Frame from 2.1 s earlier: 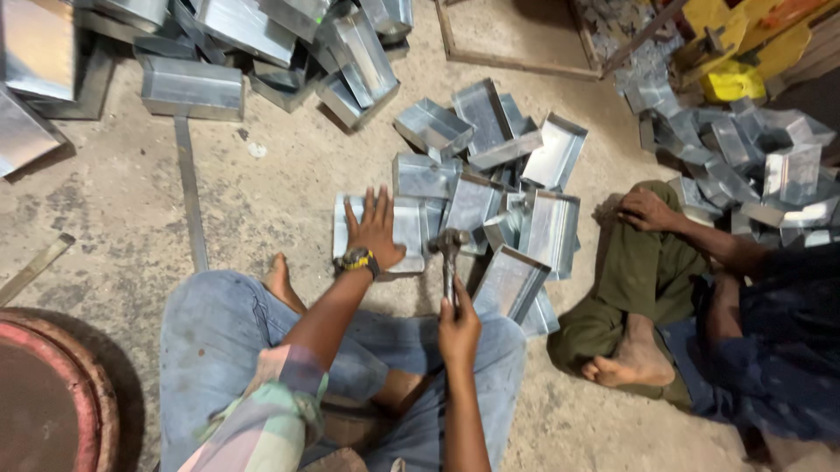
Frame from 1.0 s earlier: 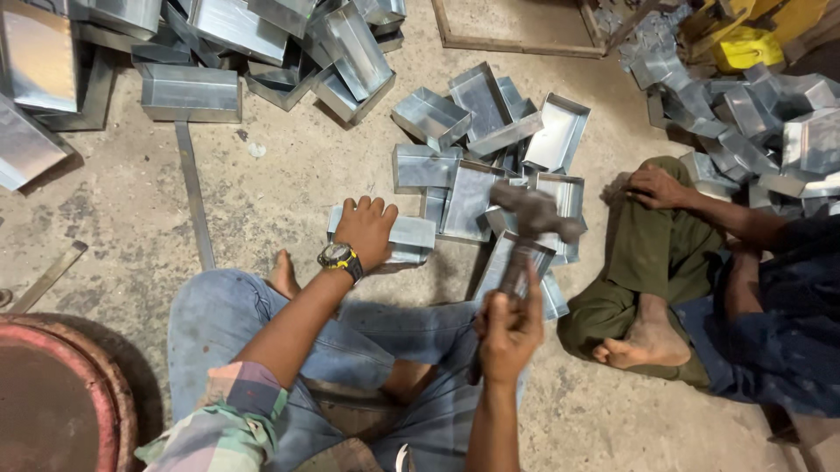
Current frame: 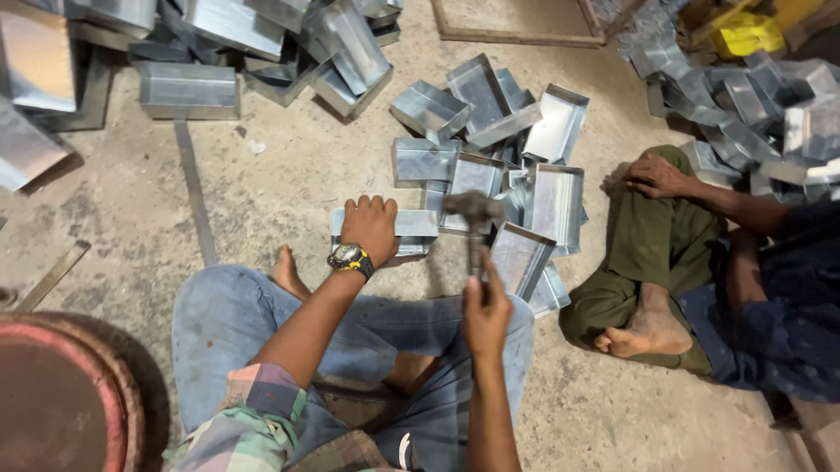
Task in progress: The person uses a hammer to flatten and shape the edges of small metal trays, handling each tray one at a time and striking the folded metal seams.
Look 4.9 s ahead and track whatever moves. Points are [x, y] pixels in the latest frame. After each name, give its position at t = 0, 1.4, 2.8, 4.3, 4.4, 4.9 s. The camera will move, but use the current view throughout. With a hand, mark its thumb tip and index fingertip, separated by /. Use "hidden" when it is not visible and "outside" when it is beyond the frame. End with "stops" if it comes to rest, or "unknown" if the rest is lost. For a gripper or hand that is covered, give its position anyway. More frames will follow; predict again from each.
ball-peen hammer: [474, 233] [398, 241] [481, 237] [425, 237] [451, 236] [500, 239]
small metal tray: [383, 231] [413, 224] [401, 220] [418, 220] [421, 218] [381, 234]
left hand: [390, 231]/[389, 210] [361, 244]/[346, 214] [362, 235]/[361, 215] [385, 240]/[376, 221] [386, 240]/[377, 219] [378, 233]/[381, 219]
right hand: [467, 275]/[485, 247] [402, 287]/[413, 254] [479, 287]/[496, 255] [430, 290]/[438, 253] [442, 293]/[458, 258] [489, 301]/[515, 264]

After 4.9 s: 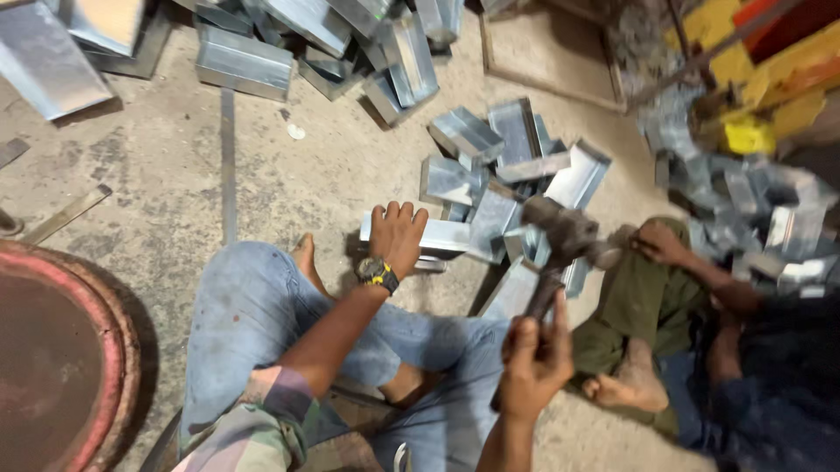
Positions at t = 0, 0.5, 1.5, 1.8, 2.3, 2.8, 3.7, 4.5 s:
ball-peen hammer: [551, 269] [496, 256] [517, 286] [512, 276] [425, 261] [480, 276] [459, 253] [468, 273]
small metal tray: [415, 237] [412, 236] [419, 243] [437, 237] [443, 241] [384, 222] [406, 193] [396, 149]
left hand: [412, 236]/[419, 223] [414, 232]/[420, 222] [376, 239]/[361, 208] [387, 246]/[382, 225] [390, 253]/[386, 235] [381, 257]/[393, 271] [402, 224]/[410, 240] [378, 190]/[376, 203]
right hand: [530, 325]/[561, 295] [490, 295]/[508, 268] [501, 324]/[523, 301] [479, 316]/[512, 293] [422, 306]/[438, 277] [464, 309]/[484, 288] [456, 293]/[470, 264] [458, 302]/[473, 282]

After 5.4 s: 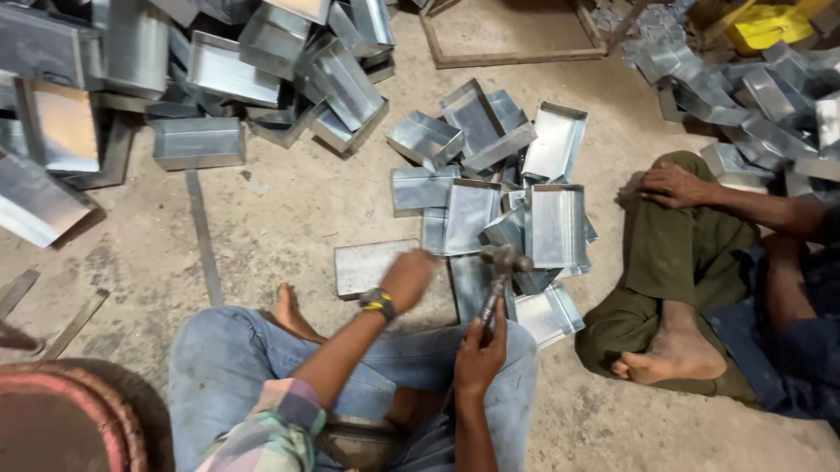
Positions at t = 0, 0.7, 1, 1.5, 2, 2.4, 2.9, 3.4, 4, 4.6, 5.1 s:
ball-peen hammer: [497, 285] [522, 297] [500, 296] [469, 270] [451, 271] [437, 268] [447, 267] [462, 270] [448, 270] [446, 270] [496, 255]
small metal tray: [475, 286] [478, 261] [391, 255] [366, 249] [361, 237] [360, 260] [361, 275] [350, 250] [357, 243] [356, 275] [349, 258]
left hand: [428, 274]/[435, 263] [468, 239]/[473, 228] [354, 237]/[353, 230] [392, 246]/[368, 208] [382, 238]/[365, 200] [382, 265]/[365, 220] [376, 253]/[366, 242] [389, 259]/[362, 212] [394, 248]/[379, 198] [375, 257]/[378, 226] [376, 266]/[368, 240]
right hand: [475, 317]/[497, 297] [490, 325]/[518, 310] [477, 326]/[500, 305] [453, 318]/[477, 288] [440, 306]/[456, 282] [431, 307]/[445, 279] [443, 312]/[456, 288] [453, 311]/[468, 288] [441, 305]/[453, 280] [440, 308]/[451, 283] [473, 311]/[501, 281]

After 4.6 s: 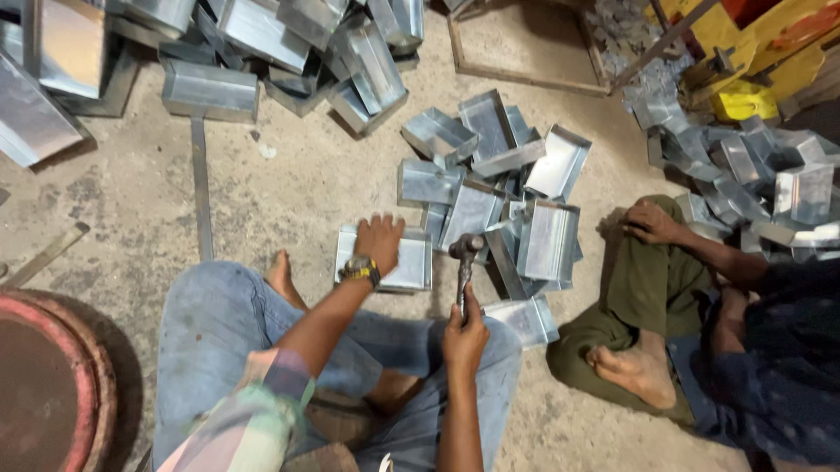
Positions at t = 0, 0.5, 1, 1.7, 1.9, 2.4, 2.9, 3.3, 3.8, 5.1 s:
ball-peen hammer: [465, 269] [538, 258] [484, 253] [579, 293] [471, 266] [406, 262] [425, 260] [474, 271] [464, 257] [446, 268]
small metal tray: [385, 258] [392, 241] [391, 243] [394, 247] [404, 243] [408, 247] [404, 245] [383, 248] [394, 239] [381, 250]
left hand: [391, 246]/[397, 217] [398, 254]/[395, 227] [390, 235]/[394, 225] [347, 257]/[333, 230] [356, 259]/[346, 234] [355, 261]/[350, 242] [357, 263]/[349, 242] [368, 242]/[374, 226] [374, 230]/[380, 207] [382, 252]/[385, 238]
right hand: [454, 304]/[468, 281] [509, 307]/[539, 282] [473, 298]/[490, 272] [526, 338]/[563, 319] [454, 300]/[463, 285] [407, 306]/[418, 277] [418, 307]/[436, 277] [460, 322]/[483, 292] [461, 308]/[475, 276] [447, 316]/[460, 292]

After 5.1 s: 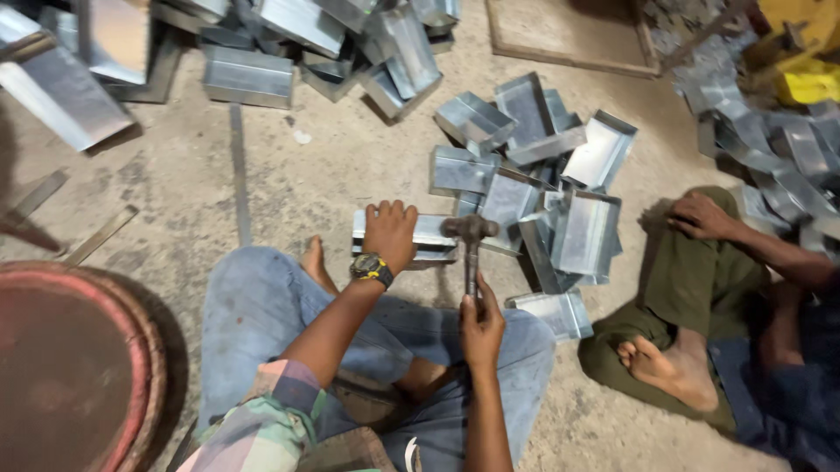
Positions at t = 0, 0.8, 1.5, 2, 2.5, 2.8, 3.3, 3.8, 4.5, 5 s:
ball-peen hammer: [470, 253] [505, 276] [487, 289] [459, 272] [456, 271] [458, 274] [471, 306] [508, 272] [544, 261] [495, 246]
small metal tray: [587, 235] [587, 235] [587, 235] [587, 235] [575, 223] [580, 236] [433, 233] [420, 226] [418, 217] [417, 208]
left hand: [406, 236]/[409, 222] [385, 198]/[392, 200] [348, 188]/[346, 186] [541, 278]/[551, 253] [556, 264]/[550, 264] [562, 266]/[561, 268] [483, 257]/[476, 256] [442, 221]/[418, 187] [438, 209]/[414, 177] [434, 208]/[415, 173]
right hand: [471, 300]/[484, 277] [493, 298]/[506, 282] [480, 310]/[494, 292] [452, 320]/[458, 315] [443, 317]/[446, 317] [444, 310]/[447, 309] [470, 311]/[469, 303] [494, 312]/[522, 285] [522, 307]/[515, 295] [487, 296]/[486, 291]

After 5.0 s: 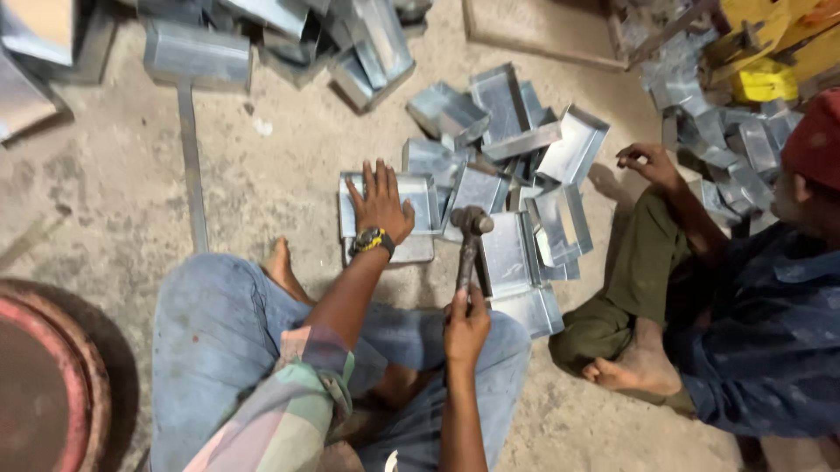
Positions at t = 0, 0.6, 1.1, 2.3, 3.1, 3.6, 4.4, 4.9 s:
ball-peen hammer: [469, 246] [467, 237] [476, 257] [480, 257] [481, 259] [458, 245] [459, 271] [472, 262]
small metal tray: [388, 205] [389, 248] [412, 242] [394, 237] [390, 231] [393, 229] [427, 235] [428, 232]
left hand: [407, 206]/[387, 168] [404, 253]/[387, 208] [387, 241]/[382, 218] [400, 259]/[385, 223] [389, 206]/[389, 205] [397, 220]/[399, 211] [392, 247]/[384, 226] [390, 245]/[382, 223]
right hand: [460, 298]/[459, 293] [458, 275]/[458, 267] [473, 288]/[475, 287] [472, 303]/[476, 288] [476, 298]/[475, 288] [460, 291]/[451, 285] [450, 323]/[451, 305] [458, 313]/[454, 301]

